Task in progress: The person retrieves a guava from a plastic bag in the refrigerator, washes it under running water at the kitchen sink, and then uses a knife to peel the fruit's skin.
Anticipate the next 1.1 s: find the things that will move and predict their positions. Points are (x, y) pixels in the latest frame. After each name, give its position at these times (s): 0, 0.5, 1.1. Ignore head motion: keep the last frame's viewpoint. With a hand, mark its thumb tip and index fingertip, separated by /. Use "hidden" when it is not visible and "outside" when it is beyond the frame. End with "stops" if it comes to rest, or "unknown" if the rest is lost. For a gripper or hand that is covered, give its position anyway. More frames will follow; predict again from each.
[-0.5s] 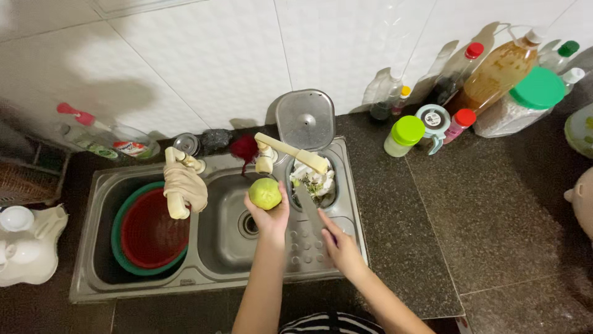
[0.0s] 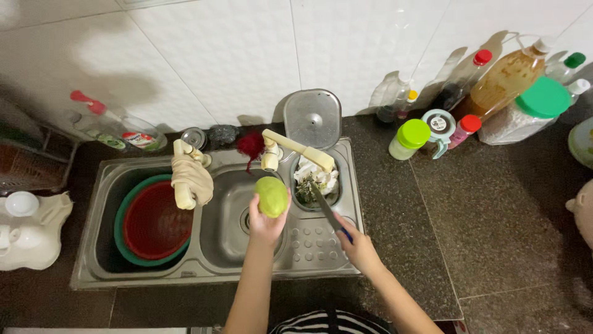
green guava: (271, 197) (280, 218) (271, 210)
blue-handled kitchen knife: (329, 212) (336, 237) (344, 235)
left hand: (254, 193)/(267, 185) (255, 213)/(281, 202) (243, 213)/(271, 200)
right hand: (338, 233)/(336, 210) (339, 248)/(335, 237) (346, 248)/(341, 243)

